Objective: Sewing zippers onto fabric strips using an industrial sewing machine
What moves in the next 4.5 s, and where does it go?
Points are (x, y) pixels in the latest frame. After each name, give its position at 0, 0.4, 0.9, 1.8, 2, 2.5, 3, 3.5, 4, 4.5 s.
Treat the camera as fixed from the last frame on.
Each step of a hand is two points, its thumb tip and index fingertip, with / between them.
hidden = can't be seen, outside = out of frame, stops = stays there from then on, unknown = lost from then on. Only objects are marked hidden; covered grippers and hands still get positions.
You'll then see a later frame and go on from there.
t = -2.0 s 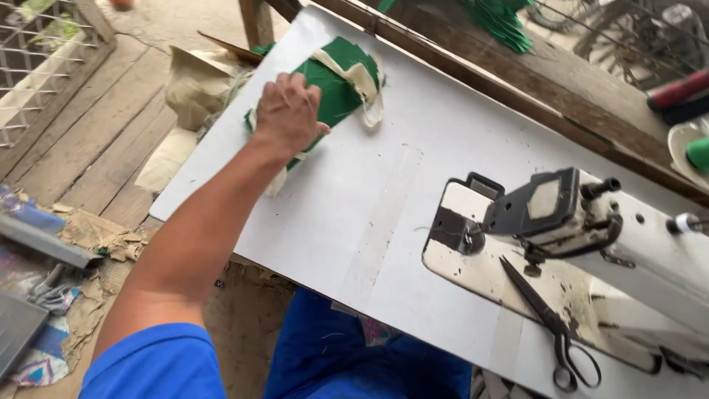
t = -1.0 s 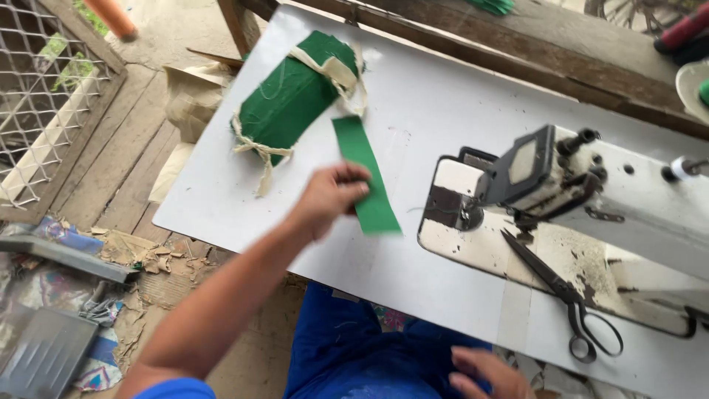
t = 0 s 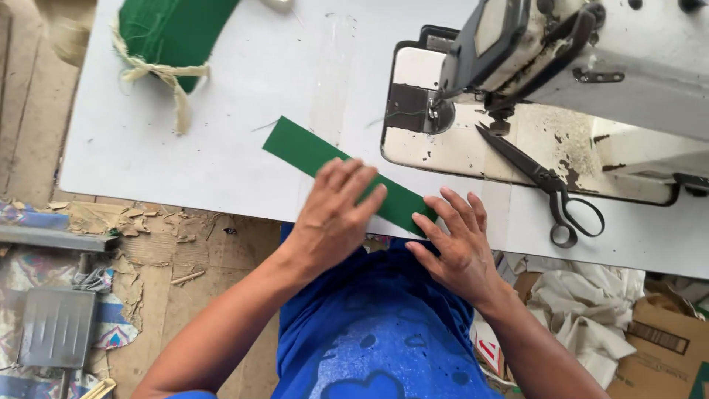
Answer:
wide green fabric strip: (349, 177) (344, 206) (414, 220) (399, 247) (405, 256) (410, 253) (420, 235) (399, 230) (377, 251) (375, 273)
left hand: (374, 204)/(386, 193) (405, 233)/(405, 224) (399, 223)/(399, 221) (403, 235)/(393, 212) (389, 233)/(399, 231) (397, 251)/(406, 245) (399, 237)/(403, 221) (374, 217)/(379, 208) (364, 234)/(360, 229) (383, 220)/(383, 218)
right hand: (407, 241)/(415, 215) (415, 246)/(423, 218) (427, 228)/(436, 204) (418, 236)/(428, 231) (423, 237)/(426, 234) (427, 244)/(424, 234) (441, 233)/(436, 206) (409, 212)/(408, 202) (391, 242)/(390, 238) (383, 242)/(375, 250)

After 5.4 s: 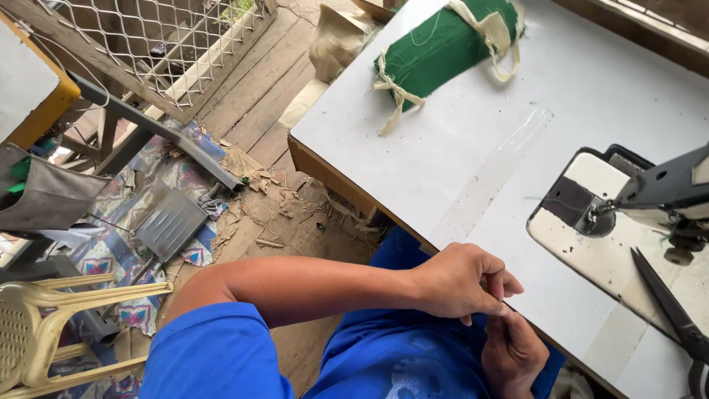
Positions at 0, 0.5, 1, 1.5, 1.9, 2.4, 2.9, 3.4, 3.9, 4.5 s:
wide green fabric strip: hidden hidden (512, 296) (507, 294) (500, 308) (490, 288) (504, 255) (474, 251) (474, 187) (490, 176)
left hand: (506, 316)/(492, 306) (508, 310)/(499, 307) (521, 328)/(526, 297) (521, 308)/(521, 304) (515, 305)/(513, 304) (521, 300)/(540, 284) (525, 273)/(538, 237) (537, 259)/(546, 225) (554, 250)/(552, 240) (547, 228)/(559, 226)
right hand: (497, 314)/(492, 307) (496, 311)/(512, 300) (525, 307)/(530, 308) (542, 302)/(537, 312) (524, 315)/(523, 329) (519, 305)/(516, 314) (532, 279)/(529, 282) (539, 269)/(532, 274) (577, 272)/(571, 260) (551, 273)/(559, 255)

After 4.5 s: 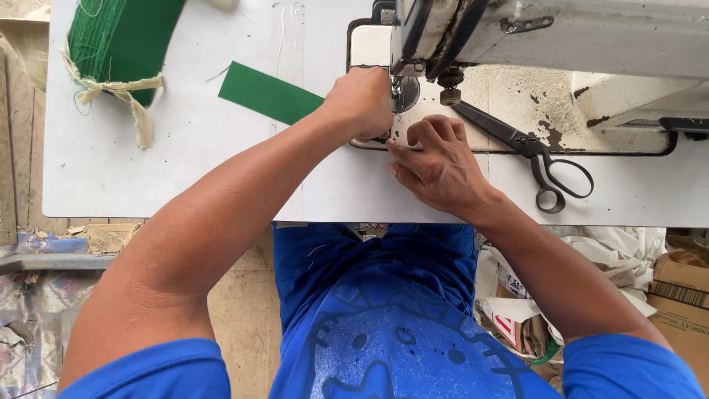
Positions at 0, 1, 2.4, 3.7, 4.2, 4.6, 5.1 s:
wide green fabric strip: (299, 105) (300, 113) (303, 93) (312, 96) stops
left hand: (366, 127)/(374, 118) (370, 150)/(368, 151) (397, 143)/(391, 106) outside unknown
right hand: (393, 167)/(389, 146) (392, 164)/(389, 151) (398, 125)/(396, 114) (414, 167)/(391, 150) (443, 167)/(401, 173) (402, 133)/(397, 116) (395, 161)/(383, 147)

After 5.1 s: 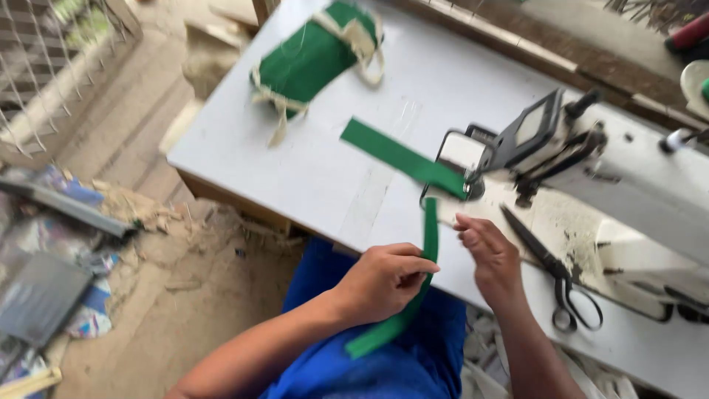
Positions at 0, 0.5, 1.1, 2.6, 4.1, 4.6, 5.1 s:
green zipper: (412, 297) (433, 304) (410, 326) (446, 268) (468, 250) (459, 245) (456, 244)
left hand: (422, 275)/(440, 269) (429, 301)/(427, 299) (412, 306)/(416, 317) (425, 265)/(428, 274) (457, 193)/(470, 181) (462, 192)/(462, 193) (460, 200)/(455, 199)
right hand: (464, 231)/(456, 217) (444, 312)/(443, 301) (423, 317)/(424, 329) (452, 283)/(461, 267) (484, 221)/(481, 221) (478, 212)/(475, 211) (474, 208)/(473, 207)

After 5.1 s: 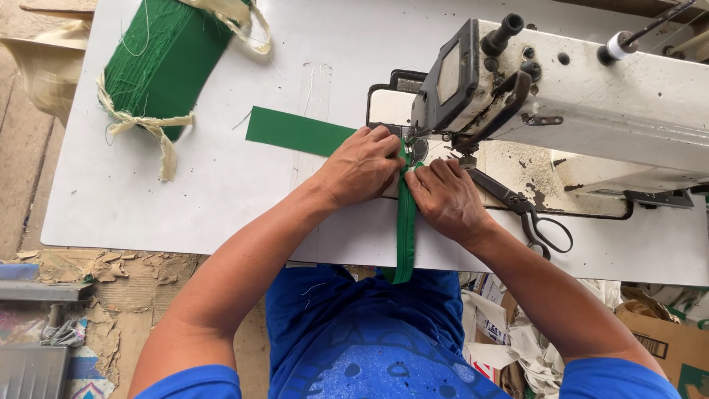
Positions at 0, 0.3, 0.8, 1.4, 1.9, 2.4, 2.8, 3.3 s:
left hand: (397, 168)/(391, 168) (396, 168)/(390, 171) (396, 167)/(392, 169) (401, 166)/(393, 168) (400, 171)/(396, 170) (394, 165)/(397, 162) (391, 159)/(401, 152) (383, 166)/(403, 149)
right hand: (410, 176)/(410, 173) (406, 186)/(407, 176) (408, 187)/(407, 171) (410, 185)/(410, 170) (417, 186)/(410, 167) (422, 185)/(411, 157) (428, 189)/(411, 157) (431, 183)/(413, 155)

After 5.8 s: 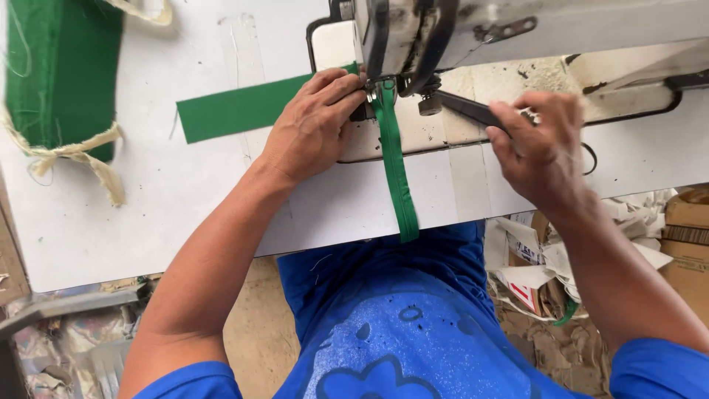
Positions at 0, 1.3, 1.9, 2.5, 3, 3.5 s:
wide green fabric strip: (267, 104) (267, 142) (352, 94) (327, 180) (322, 191) (309, 149)
green zipper: (393, 161) (392, 166) (386, 169) (373, 170) (374, 171) (376, 163)
black scissors: (526, 125) (541, 126) stops
left hand: (345, 114)/(368, 92) (339, 111)/(343, 112) (348, 91)/(342, 103) (356, 123)/(357, 135) (361, 128)/(359, 130) (370, 124)/(355, 132)
right hand: (495, 127)/(500, 110) (389, 119)/(375, 102) (384, 118)/(369, 104) (379, 128)/(377, 112) (379, 132)/(373, 117) (488, 106)/(498, 113)

